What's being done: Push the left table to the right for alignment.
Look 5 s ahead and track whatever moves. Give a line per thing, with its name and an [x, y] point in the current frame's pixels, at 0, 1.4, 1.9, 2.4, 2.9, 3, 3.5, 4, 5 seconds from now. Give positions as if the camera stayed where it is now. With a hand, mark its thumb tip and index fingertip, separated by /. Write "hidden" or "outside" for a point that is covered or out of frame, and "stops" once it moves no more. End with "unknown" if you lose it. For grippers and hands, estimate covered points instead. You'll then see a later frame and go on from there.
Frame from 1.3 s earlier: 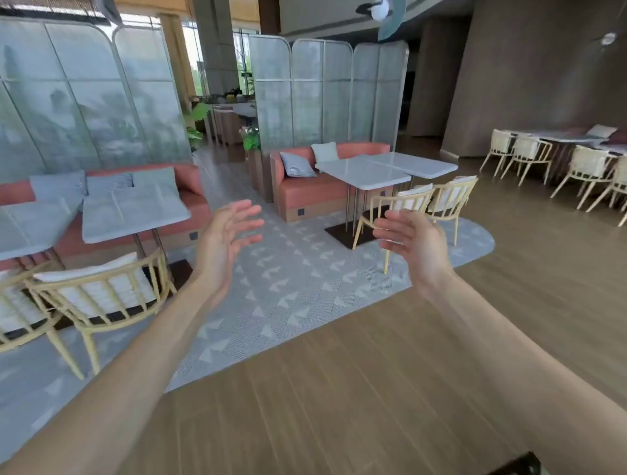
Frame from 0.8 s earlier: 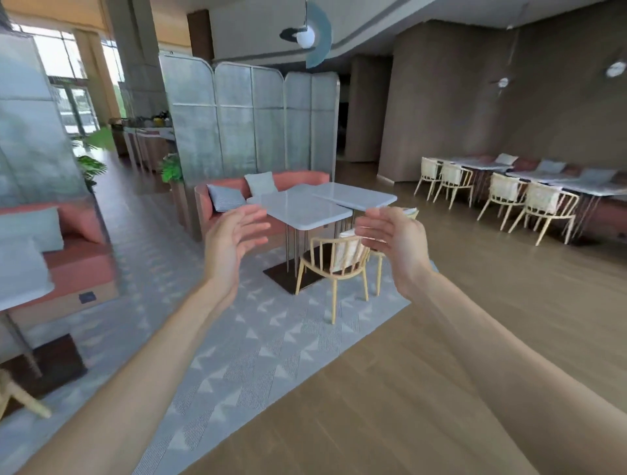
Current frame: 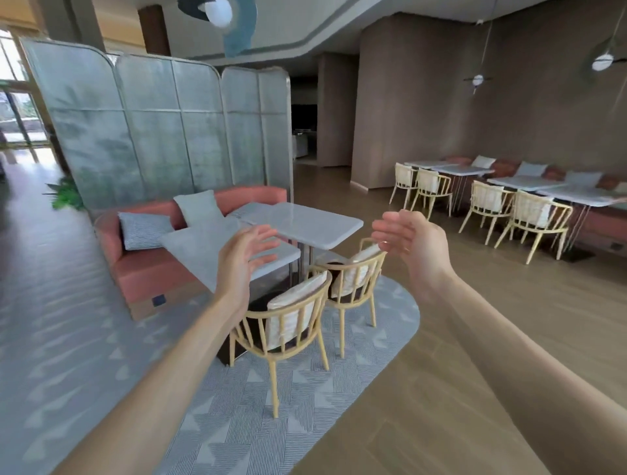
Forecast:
left hand: [258, 227]/[273, 227] [357, 177]/[360, 176] [347, 178]/[350, 176] [341, 184]/[341, 183] [340, 202]/[338, 202] [343, 210]/[341, 211] [349, 217]/[348, 221] [347, 219]/[347, 222] [344, 222]/[342, 226]
right hand: [402, 214]/[383, 217] [394, 165]/[390, 167] [368, 167]/[366, 169] [348, 171]/[348, 172] [336, 184]/[338, 185] [335, 191]/[337, 193] [343, 217]/[336, 219] [341, 218]/[335, 219] [338, 221]/[331, 222]

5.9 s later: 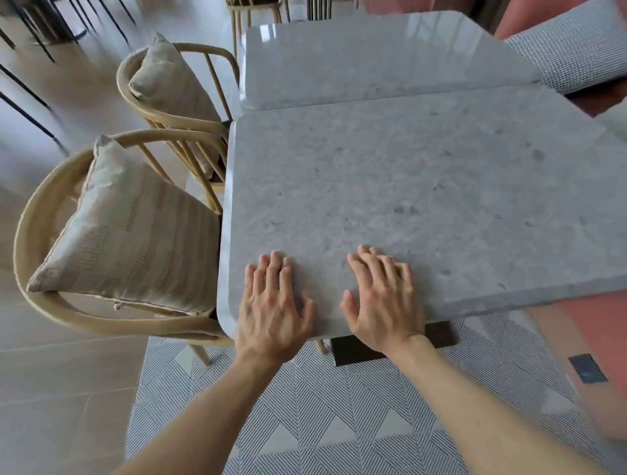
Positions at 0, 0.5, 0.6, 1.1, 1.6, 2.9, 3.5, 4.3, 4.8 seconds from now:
gray speckled stone-top table: [416, 191] [414, 192] [412, 198] [412, 198] [412, 198] [412, 198] [431, 200] [434, 196] [439, 194]
left hand: [306, 294]/[283, 264] [312, 289]/[295, 270] [345, 254]/[343, 245] outside outside outside outside outside outside/[626, 193]
right hand: [348, 293]/[357, 262] [356, 272]/[364, 252] [413, 243]/[405, 235] outside outside [606, 136]/outside [585, 119]/[577, 134] [571, 111]/[563, 135] [574, 111]/[564, 133]

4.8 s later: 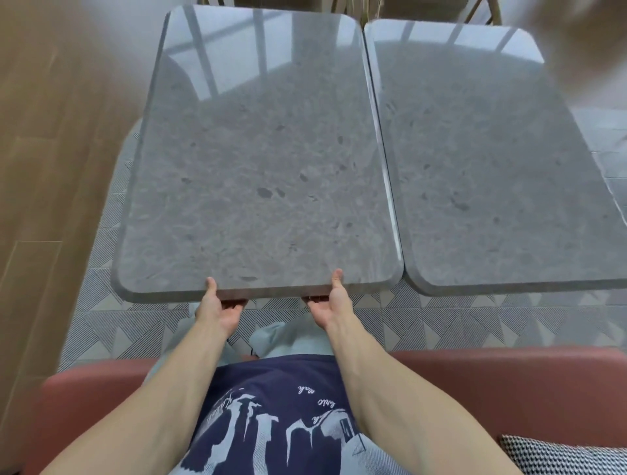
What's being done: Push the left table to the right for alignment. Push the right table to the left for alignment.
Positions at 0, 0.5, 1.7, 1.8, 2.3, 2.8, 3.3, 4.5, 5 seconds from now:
left hand: [214, 273]/[227, 280] [202, 271]/[226, 280] [207, 284]/[228, 294] [208, 284]/[228, 293] [198, 248]/[211, 260] [196, 182]/[203, 190] outside/[21, 4] outside outside
right hand: [331, 268]/[321, 275] [334, 264]/[319, 275] [333, 276]/[320, 285] [333, 276]/[323, 287] [332, 278]/[321, 293] [257, 214]/[256, 225] [62, 22]/[61, 26] outside outside

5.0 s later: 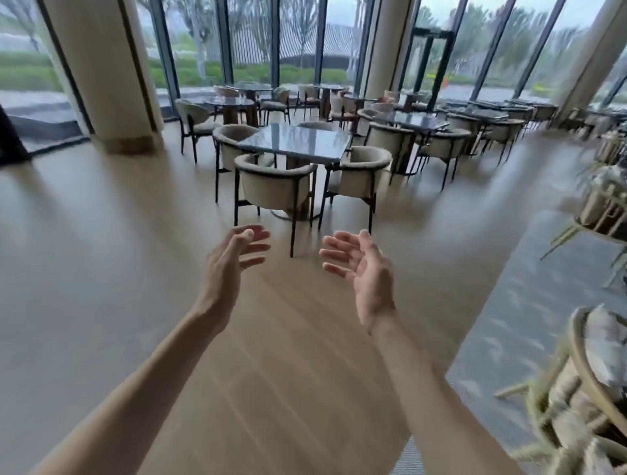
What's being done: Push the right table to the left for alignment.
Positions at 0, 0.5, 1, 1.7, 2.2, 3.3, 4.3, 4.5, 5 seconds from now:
left hand: [250, 235]/[268, 230] [392, 149]/[400, 152] [544, 144]/[552, 148] [626, 136]/outside outside outside outside outside outside
right hand: [360, 230]/[333, 236] [448, 158]/[432, 162] [603, 159]/[586, 159] outside outside outside outside outside outside

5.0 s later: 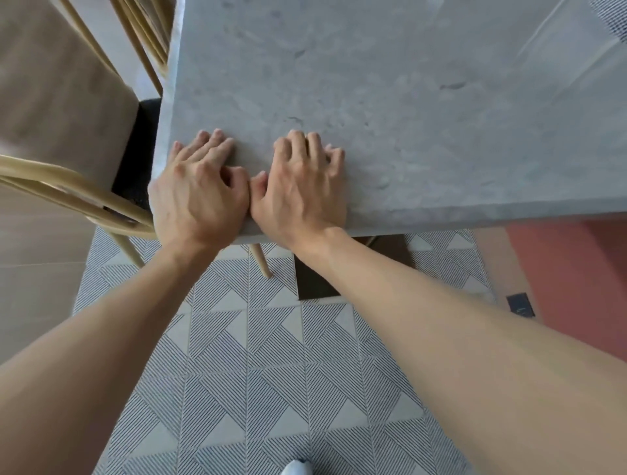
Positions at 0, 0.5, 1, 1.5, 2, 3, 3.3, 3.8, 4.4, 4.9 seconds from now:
gray stone-top table: [411, 78] [398, 82] [394, 74] [387, 77] [387, 77] [418, 81] [421, 78] [414, 85] [391, 83] [420, 91]
left hand: [226, 166]/[232, 144] [194, 136]/[206, 134] [186, 122]/[199, 115] [352, 152]/[346, 127] outside/[610, 145] [565, 152]/[528, 137] [562, 147]/[530, 133] [561, 152]/[535, 128] [570, 142]/[531, 133] [620, 11]/[604, 25]
right hand: [265, 170]/[281, 160] [237, 148]/[251, 138] [228, 136]/[244, 130] [429, 146]/[423, 124] outside outside outside outside outside outside

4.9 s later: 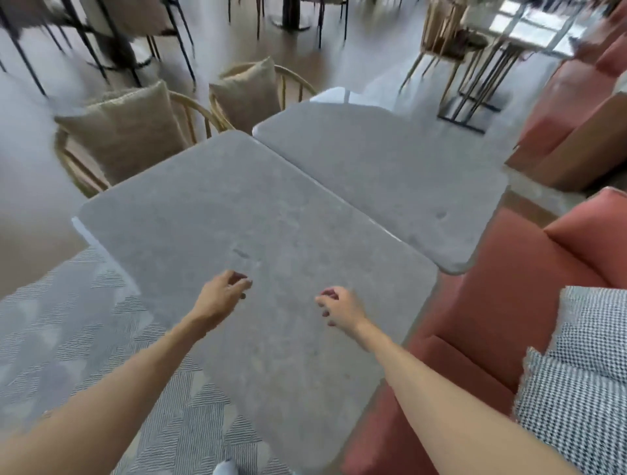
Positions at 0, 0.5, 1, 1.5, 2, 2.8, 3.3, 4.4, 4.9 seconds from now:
gray stone-top table: [250, 255] [250, 255] [250, 255] [266, 257] [263, 260] [272, 265] [275, 267] [275, 261] [275, 261]
left hand: [248, 285]/[249, 287] [233, 322]/[246, 325] [281, 375]/[291, 372] [353, 405]/[373, 406] [356, 388]/[358, 380] [370, 398]/[369, 392] [371, 402]/[371, 395] [308, 345]/[318, 341] [6, 431]/[35, 407]
right hand: [317, 305]/[319, 303] [348, 307]/[346, 312] [374, 298]/[372, 305] [419, 306]/[421, 325] [418, 295]/[408, 308] [429, 308]/[419, 316] [433, 309]/[422, 317] [391, 282]/[389, 293] [208, 322]/[182, 334]

